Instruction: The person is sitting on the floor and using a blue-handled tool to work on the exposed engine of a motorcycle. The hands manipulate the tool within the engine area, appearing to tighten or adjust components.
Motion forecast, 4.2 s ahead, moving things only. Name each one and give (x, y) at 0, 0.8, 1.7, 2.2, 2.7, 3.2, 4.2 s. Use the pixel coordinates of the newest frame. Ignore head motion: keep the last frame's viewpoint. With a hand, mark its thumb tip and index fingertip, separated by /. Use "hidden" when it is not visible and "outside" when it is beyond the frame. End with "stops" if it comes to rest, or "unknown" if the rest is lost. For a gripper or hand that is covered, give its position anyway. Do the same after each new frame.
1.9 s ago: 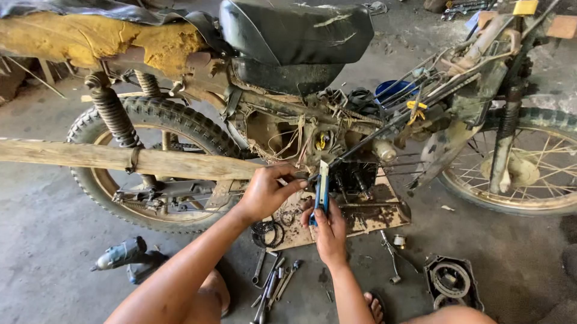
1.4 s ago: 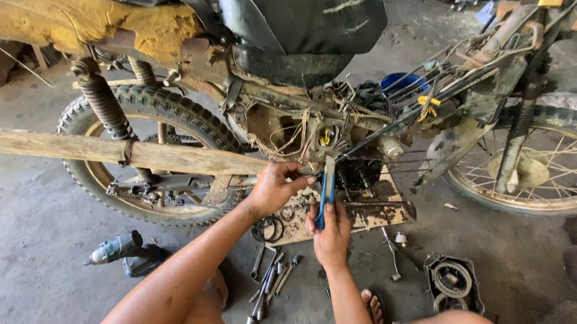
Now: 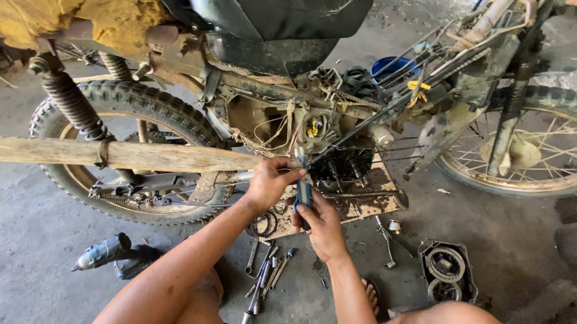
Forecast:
blue utility knife: (303, 184) (289, 172) (276, 178) (287, 200) (287, 202) (288, 201) (290, 197)
silver knife blade: hidden (297, 189) (298, 242) (287, 248) stops
left hand: (303, 173)/(302, 174) (288, 161)/(284, 165) (274, 166)/(275, 168) (290, 182)/(291, 188) (298, 186)/(294, 191) (298, 184)/(294, 186) (300, 186)/(296, 186)
right hand: (300, 205)/(298, 186) (300, 204)/(294, 203) (301, 249)/(299, 254) (308, 221)/(301, 227) (311, 200)/(307, 190) (306, 206)/(306, 190) (304, 206)/(306, 193)

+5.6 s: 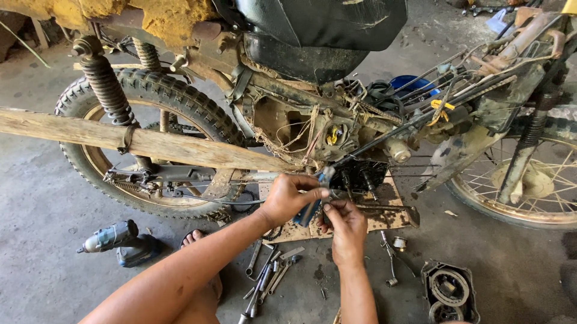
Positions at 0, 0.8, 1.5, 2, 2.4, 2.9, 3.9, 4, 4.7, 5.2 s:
blue utility knife: (315, 198) (293, 157) (296, 158) (303, 171) (303, 174) (304, 178) (311, 180) (312, 181) (322, 186) (319, 182)
knife blade with black slider: (325, 202) (310, 202) (311, 203) (311, 195) hidden hidden hidden hidden hidden hidden
left hand: (327, 195)/(320, 188) (294, 150)/(291, 145) (297, 155)/(293, 149) (306, 166)/(288, 141) (307, 170)/(292, 147) (307, 174)/(296, 152) (315, 177)/(309, 160) (317, 179)/(311, 161) (327, 204)/(328, 176) (325, 198)/(325, 183)
right hand: (325, 207)/(325, 207) (313, 210)/(315, 214) (315, 210)/(318, 213) (316, 207)/(315, 209) (318, 205)/(318, 202) (319, 205)/(317, 200) (317, 206)/(313, 203) (317, 206)/(314, 206) (327, 200)/(325, 205) (313, 207)/(316, 202)

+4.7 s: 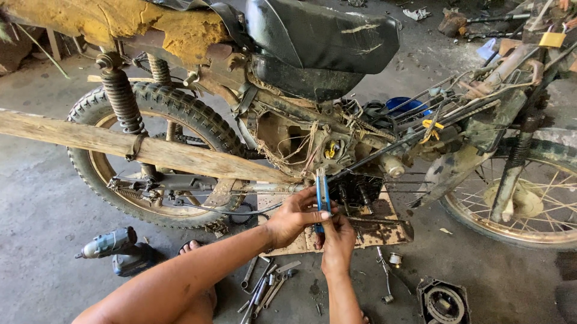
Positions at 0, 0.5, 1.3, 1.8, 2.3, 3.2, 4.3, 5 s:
blue utility knife: (322, 200) (320, 197) (319, 195) (320, 195) (320, 195) (330, 197) (339, 226) (325, 215)
left hand: (327, 217)/(328, 191) (325, 212)/(325, 197) (322, 197)/(324, 200) (322, 197)/(324, 202) (323, 196)/(325, 202) (333, 203)/(332, 194) (313, 220)/(311, 223) (316, 212)/(315, 212)
right hand: (327, 214)/(325, 219) (313, 220)/(316, 215) (312, 220)/(315, 215) (311, 220)/(314, 217) (309, 221)/(313, 215) (324, 216)/(326, 208) (343, 229)/(337, 220) (327, 220)/(327, 215)

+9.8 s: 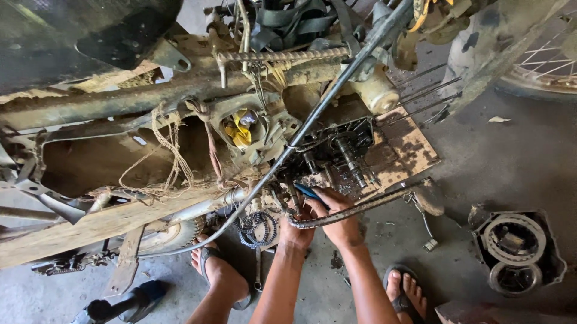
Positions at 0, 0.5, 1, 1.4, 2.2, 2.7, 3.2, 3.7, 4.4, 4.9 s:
blue utility knife: (307, 192) (307, 192) (306, 194) (305, 192) (304, 196) (304, 193) (317, 198) (314, 197) stops

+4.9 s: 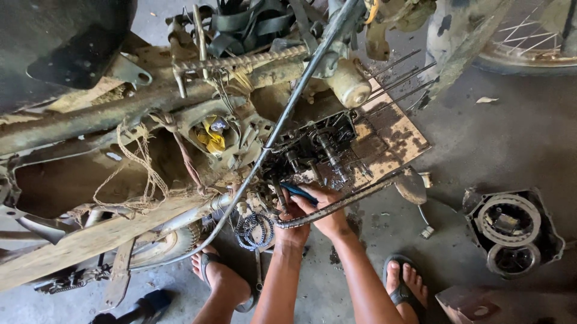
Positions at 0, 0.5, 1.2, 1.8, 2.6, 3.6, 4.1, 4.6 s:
blue utility knife: (298, 192) (295, 195) (297, 193) (297, 192) (299, 194) (317, 192) (312, 189) (300, 190)
left hand: (283, 192)/(292, 188) (283, 194)/(292, 190) (283, 192)/(293, 190) (285, 194)/(292, 193) (284, 193)/(292, 191) (301, 188)/(311, 188) (303, 192)/(310, 189) (290, 195)/(299, 191)
right hand: (296, 199)/(296, 188) (292, 199)/(293, 189) (295, 196)/(296, 186) (295, 195)/(298, 189) (296, 198)/(301, 198) (315, 197)/(316, 190) (310, 193)/(314, 192) (301, 197)/(302, 190)

